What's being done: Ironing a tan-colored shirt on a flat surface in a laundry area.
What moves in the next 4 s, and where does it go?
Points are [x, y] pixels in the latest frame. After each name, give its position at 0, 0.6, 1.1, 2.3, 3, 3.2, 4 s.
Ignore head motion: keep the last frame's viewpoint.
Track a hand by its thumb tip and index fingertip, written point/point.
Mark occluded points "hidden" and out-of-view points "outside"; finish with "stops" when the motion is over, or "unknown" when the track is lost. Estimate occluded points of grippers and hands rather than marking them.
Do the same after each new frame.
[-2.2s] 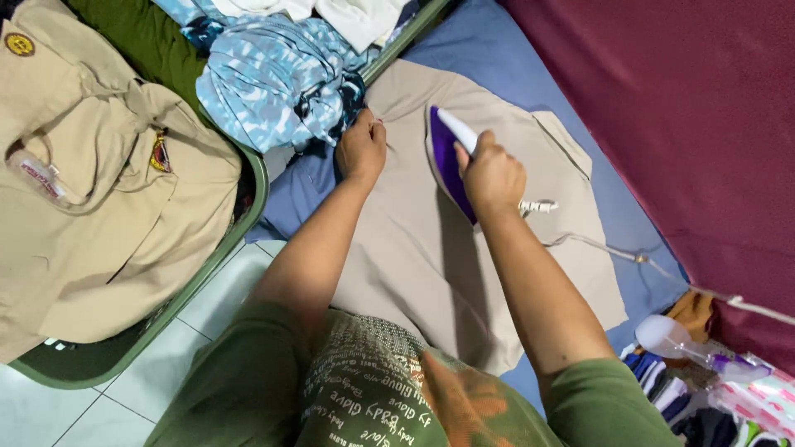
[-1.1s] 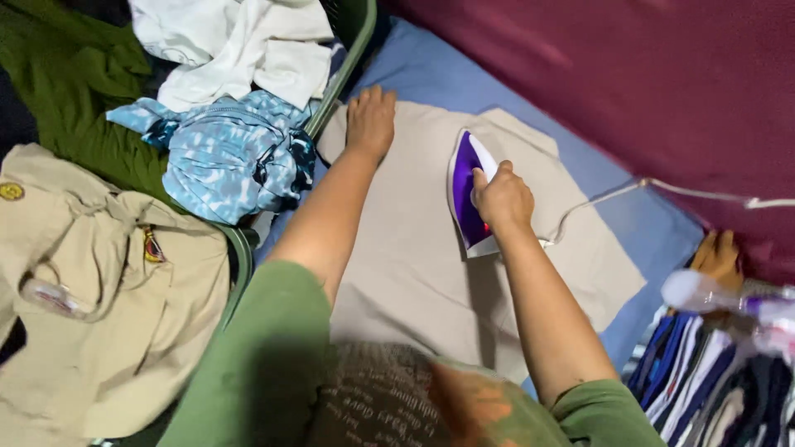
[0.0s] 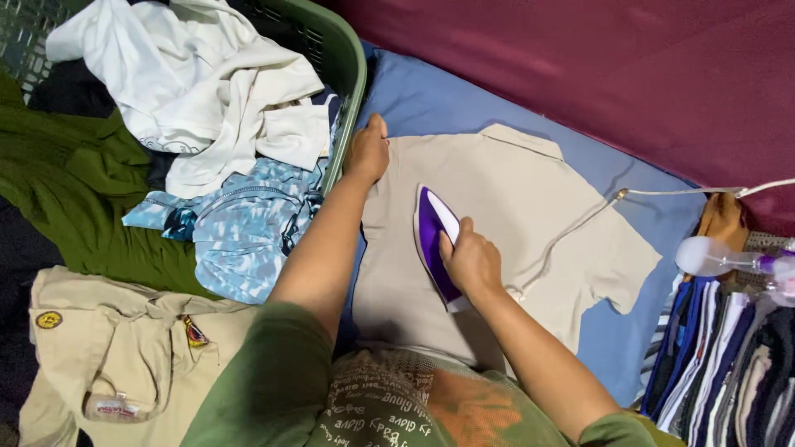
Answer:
purple and white iron: [441, 246] [432, 134] [426, 236] [472, 156] [506, 299] [514, 251] [553, 310]
tan short-sleeved collared shirt: [478, 248] [470, 248] [474, 250] [457, 250] [464, 273] stops
left hand: [387, 141]/[380, 132] [376, 135]/[376, 129] [375, 137]/[375, 133] [370, 137]/[369, 132] [468, 226]/[470, 187] [470, 241]/[467, 198] [469, 248]/[465, 205]
right hand: [441, 235]/[463, 232] [432, 111]/[455, 109] [429, 227]/[450, 218] [479, 134]/[500, 137] [511, 290]/[531, 293] [526, 235]/[548, 234] [561, 296]/[583, 296]

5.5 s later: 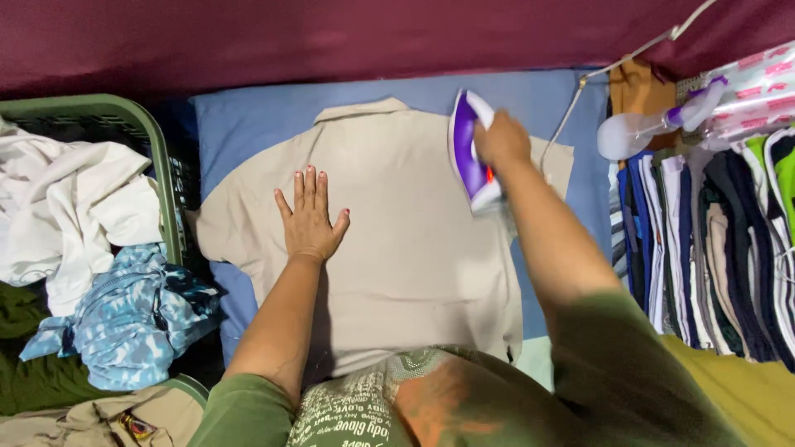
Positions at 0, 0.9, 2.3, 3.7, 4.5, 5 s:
purple and white iron: [475, 151] [432, 125] [377, 276] [418, 425] outside outside
tan short-sleeved collared shirt: [391, 236] [391, 236] [391, 236] [394, 256] [380, 263] [372, 277]
left hand: [345, 211]/[320, 172] [347, 214]/[324, 175] [346, 216]/[319, 179] [298, 336]/[268, 339] [268, 345]/[266, 352] [281, 355]/[275, 336]
right hand: [477, 124]/[496, 122] [462, 101]/[485, 101] [436, 254]/[455, 241] [409, 292]/[416, 268] [314, 320]/[318, 297] [335, 319]/[338, 292]

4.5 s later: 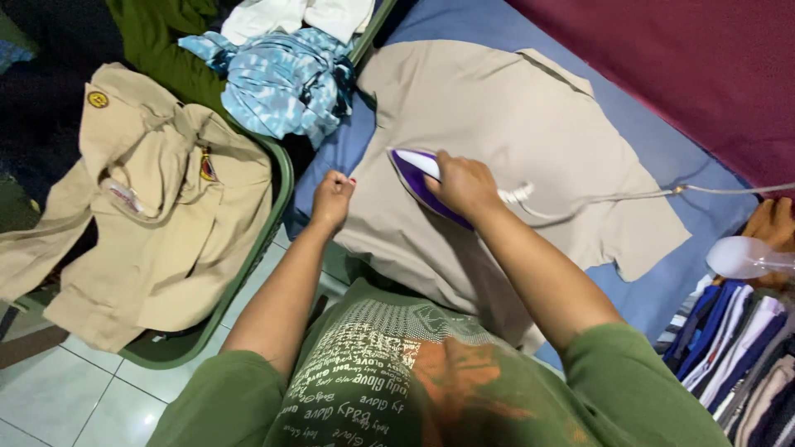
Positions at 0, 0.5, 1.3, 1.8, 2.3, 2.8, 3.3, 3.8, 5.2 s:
purple and white iron: [432, 186] [448, 195] [633, 291] [653, 266] stops
tan short-sleeved collared shirt: [478, 186] [478, 186] [479, 172] [479, 147] [479, 160] [457, 188] [510, 130] [524, 130] [543, 130]
left hand: [353, 182]/[347, 187] [372, 192]/[380, 173] [404, 130]/[396, 118] [405, 19]/outside [394, 61]/[407, 39] [390, 76]/[395, 62] outside [424, 94]/[414, 44] [480, 211]/[493, 201]
right hand: [429, 179]/[442, 164] [437, 194]/[452, 175] [637, 275]/[670, 293] [612, 117]/[638, 89] [613, 170]/[620, 158] [582, 180]/[592, 166] [684, 94]/[693, 85] [588, 179]/[613, 157] [505, 218]/[521, 209]

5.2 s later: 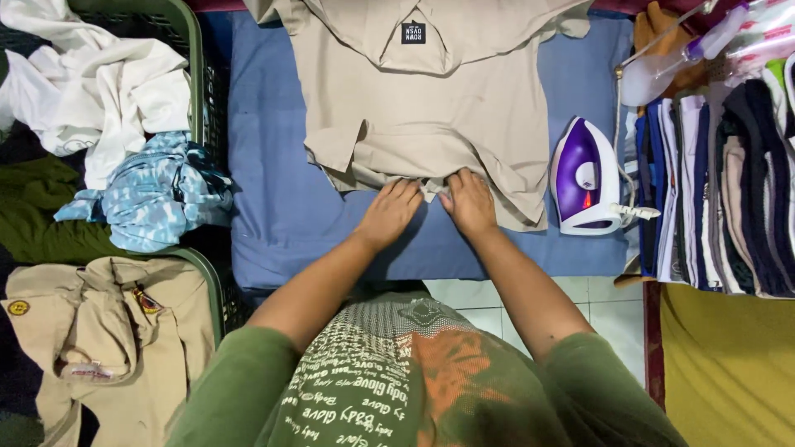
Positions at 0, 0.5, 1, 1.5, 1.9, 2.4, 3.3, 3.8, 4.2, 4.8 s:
purple and white iron: [585, 180] [585, 180] [585, 180] [585, 180] [585, 180] [585, 180] [585, 180] [558, 151] [579, 127] [579, 127]
tan short-sleeved collared shirt: [422, 99] [424, 102] [430, 104] [426, 108] [426, 109] [434, 106] [424, 113] [393, 106] [393, 106] [396, 100]
left hand: [413, 209]/[419, 192] [440, 221]/[439, 216] [419, 230]/[422, 220] [415, 225]/[417, 218] [415, 227]/[422, 223] [344, 179]/[310, 152] [327, 225]/[312, 199] [415, 218]/[426, 208] [427, 205]/[426, 177] [424, 209]/[429, 182]
right hand: [441, 197]/[450, 181] [486, 180]/[487, 180] [444, 237]/[448, 220] [445, 235]/[444, 216] [458, 228]/[448, 218] [426, 231]/[429, 215] [454, 228]/[450, 215] [580, 158]/[584, 128] [532, 183]/[538, 181] [535, 196]/[538, 189]

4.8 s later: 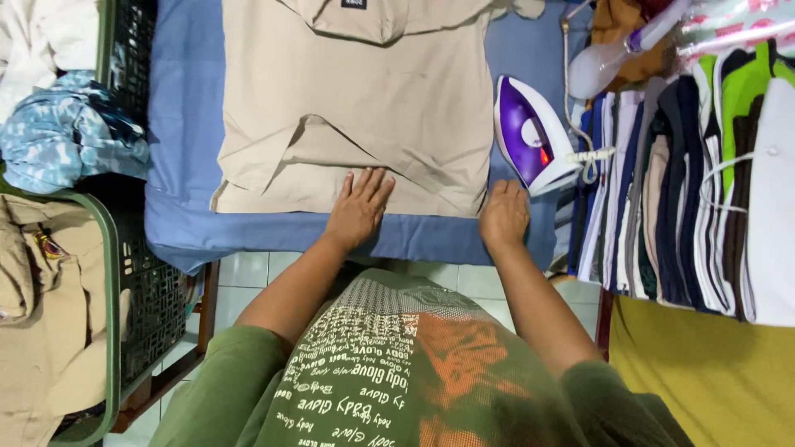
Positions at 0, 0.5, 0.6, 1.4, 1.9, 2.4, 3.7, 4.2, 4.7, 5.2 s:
purple and white iron: [534, 137] [534, 137] [534, 137] [534, 137] [534, 137] [534, 137] [564, 117] [470, 107] [523, 19] [496, 73]
tan short-sleeved collared shirt: [356, 93] [362, 96] [361, 96] [376, 112] [373, 99] [381, 93] [380, 70] stops
left hand: [384, 206]/[390, 178] [378, 152]/[377, 150] [378, 154]/[377, 154] [280, 184]/[238, 172] [260, 167]/[238, 139] [461, 161]/[466, 110] [459, 181]/[474, 139] [404, 114]/[395, 62] [402, 116]/[394, 63] [331, 36]/outside
right hand: [495, 198]/[498, 191] [457, 192]/[457, 185] [464, 192]/[463, 186] [462, 222]/[456, 214] [459, 219]/[461, 221] [523, 74]/[514, 76] [540, 127]/[561, 124] [460, 99]/[479, 93] outside [498, 82]/[517, 84]

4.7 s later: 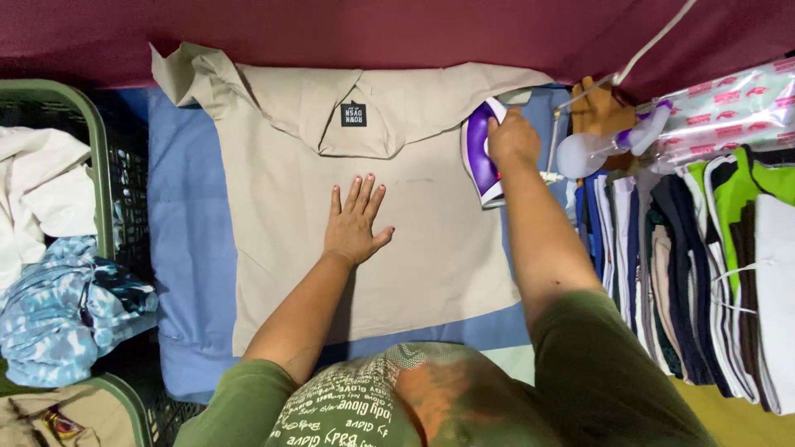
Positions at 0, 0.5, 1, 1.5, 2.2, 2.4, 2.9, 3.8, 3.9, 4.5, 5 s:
purple and white iron: [487, 154] [471, 208] [467, 159] [436, 181] [389, 263] [354, 198] [320, 251] [222, 159] [251, 173] [482, 242] [340, 243]
left hand: [390, 231]/[379, 186] [321, 169]/[289, 132] [317, 166]/[285, 130] [315, 163]/[283, 126] [262, 190]/[223, 172] [253, 196]/[235, 192] [253, 175]/[239, 173] [262, 232]/[249, 230] [259, 231]/[248, 230] [269, 250]/[258, 255] [263, 263]/[268, 268]
right hand: [492, 120]/[512, 119] [474, 195]/[492, 194] [466, 134]/[484, 125] [440, 164]/[463, 154] [392, 242]/[414, 227] [352, 165]/[374, 151] [328, 227]/[351, 213] [214, 131]/[223, 101] [243, 146]/[256, 123] [485, 215]/[504, 200] [336, 217]/[352, 192]

